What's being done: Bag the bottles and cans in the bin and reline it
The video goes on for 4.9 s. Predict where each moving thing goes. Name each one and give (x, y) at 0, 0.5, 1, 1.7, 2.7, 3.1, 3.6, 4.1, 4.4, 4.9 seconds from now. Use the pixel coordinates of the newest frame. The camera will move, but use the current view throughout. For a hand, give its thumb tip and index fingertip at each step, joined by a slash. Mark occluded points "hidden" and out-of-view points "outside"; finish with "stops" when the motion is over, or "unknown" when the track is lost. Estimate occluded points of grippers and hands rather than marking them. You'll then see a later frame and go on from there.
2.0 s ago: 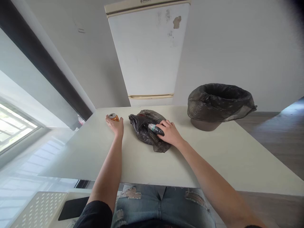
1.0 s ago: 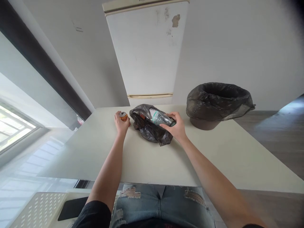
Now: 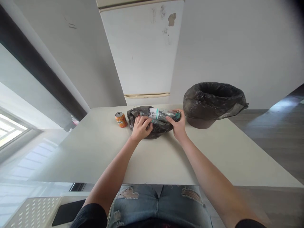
clear plastic bottle with teal cap: (162, 115) (161, 121) (129, 108) (101, 116) (102, 116) stops
left hand: (150, 124)/(151, 121) (155, 128)/(153, 116) (135, 118)/(123, 109) (111, 120)/(99, 117) (110, 120)/(97, 117) (119, 114)/(115, 110) (149, 126)/(148, 117) (134, 114)/(137, 113) (132, 114)/(133, 114) (147, 121)/(145, 123)
right hand: (167, 117)/(174, 112) (174, 114)/(171, 114) (176, 112)/(177, 118) (174, 114)/(175, 118) (175, 115)/(177, 120) (177, 113)/(178, 120) (181, 112)/(183, 120) (178, 113)/(180, 114) (156, 132)/(154, 133) (165, 125)/(161, 124)

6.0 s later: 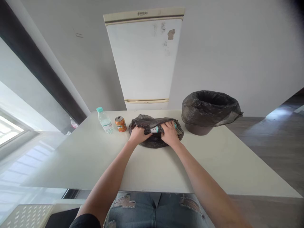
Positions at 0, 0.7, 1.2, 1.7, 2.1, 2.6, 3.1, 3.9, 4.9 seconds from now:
black plastic trash bag: (155, 132) (157, 127) (152, 129) (152, 130) (152, 130) (151, 131) (160, 127) (160, 131) (161, 141)
clear plastic bottle with teal cap: (161, 129) (155, 123) (141, 164) (92, 142) (92, 138) stops
left hand: (150, 134)/(147, 128) (153, 131)/(149, 123) (137, 179)/(133, 172) (106, 145)/(97, 145) (104, 143)/(94, 142) (129, 145)/(119, 134) (145, 129)/(146, 130) (137, 125)/(140, 126) (147, 137)/(139, 131)
right hand: (164, 132)/(159, 126) (170, 124)/(172, 113) (169, 128)/(170, 121) (167, 128)/(169, 122) (168, 129)/(170, 122) (168, 125)/(169, 125) (164, 125)/(169, 113) (154, 135)/(154, 138) (162, 163)/(155, 168)

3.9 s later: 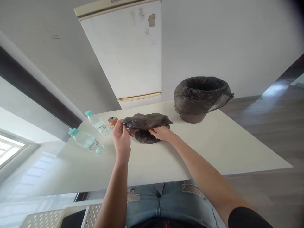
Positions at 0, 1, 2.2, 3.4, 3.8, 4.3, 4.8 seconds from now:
black plastic trash bag: (146, 127) (149, 136) (154, 139) (149, 142) stops
orange soda can: hidden hidden (147, 130) (145, 143) (108, 141) stops
left hand: (127, 124)/(130, 124) (141, 133)/(133, 128) (142, 134)/(141, 130) (149, 148)/(143, 139) (116, 143)/(105, 142) (118, 142)/(107, 141) (108, 142)/(103, 142)
right hand: (149, 130)/(149, 132) (156, 156)/(152, 161) (146, 134)/(145, 125) (154, 131)/(142, 127) (151, 125)/(143, 127) (151, 125)/(143, 128) (162, 115)/(162, 123)

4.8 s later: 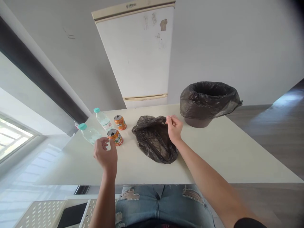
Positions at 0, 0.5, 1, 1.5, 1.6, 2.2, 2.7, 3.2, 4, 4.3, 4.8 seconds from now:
black plastic trash bag: (156, 139) (154, 143) (154, 162) (155, 143) (156, 145) (161, 146) (141, 160) (173, 147) (173, 149) (168, 149) (165, 148)
left hand: (114, 139)/(109, 138) (145, 139)/(137, 134) (134, 137)/(136, 139) (126, 142)/(135, 142) (148, 149)/(146, 144) (150, 152)/(131, 136) (154, 151)/(159, 150) (138, 153)/(142, 146) (178, 156)/(173, 138) (166, 155)/(162, 140) (148, 156)/(144, 142)
right hand: (168, 116)/(167, 125) (156, 136)/(158, 141) (159, 126)/(157, 124) (174, 112)/(172, 115) (176, 116)/(175, 118) (193, 114)/(188, 113) (174, 133)/(173, 131) (211, 134)/(213, 134) (173, 150)/(167, 139) (173, 158)/(170, 139) (188, 154)/(183, 138)

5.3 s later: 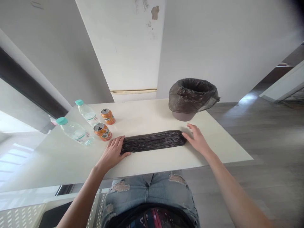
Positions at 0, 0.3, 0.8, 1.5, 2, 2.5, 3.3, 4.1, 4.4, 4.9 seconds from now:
black plastic trash bag: (152, 141) (152, 141) (153, 141) (161, 143) (166, 141) (171, 139) (151, 145) (154, 148) (154, 148) (150, 149)
left hand: (130, 151)/(126, 137) (129, 149)/(124, 134) (132, 150)/(132, 140) (141, 152)/(139, 139) (144, 154)/(141, 142) (147, 154)/(145, 145) (145, 154)/(143, 144) (154, 156)/(154, 140) (152, 160)/(153, 143) (149, 157)/(149, 140)
right hand: (184, 133)/(187, 126) (190, 135)/(191, 133) (186, 133)/(188, 136) (200, 134)/(186, 130) (184, 134)/(187, 133) (172, 140)/(176, 138) (165, 147)/(152, 140) (164, 155)/(155, 144) (157, 158)/(155, 135) (155, 161)/(151, 139)

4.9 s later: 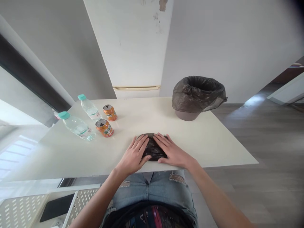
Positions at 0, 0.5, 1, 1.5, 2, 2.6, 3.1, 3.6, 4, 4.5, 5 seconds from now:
left hand: (150, 155)/(151, 138) (151, 147)/(152, 134) (150, 150)/(151, 137) (150, 151)/(151, 138) (154, 170)/(151, 139) (145, 157)/(142, 143) (142, 154)/(142, 140) (139, 150)/(142, 146) (133, 147)/(141, 141) (153, 157)/(152, 141) (148, 157)/(153, 141)
right hand: (156, 159)/(153, 137) (155, 142)/(152, 133) (153, 148)/(151, 137) (153, 150)/(151, 138) (155, 168)/(151, 138) (159, 153)/(154, 140) (158, 152)/(155, 138) (162, 148)/(155, 142) (164, 144)/(157, 144) (164, 148)/(154, 134) (142, 149)/(145, 137)

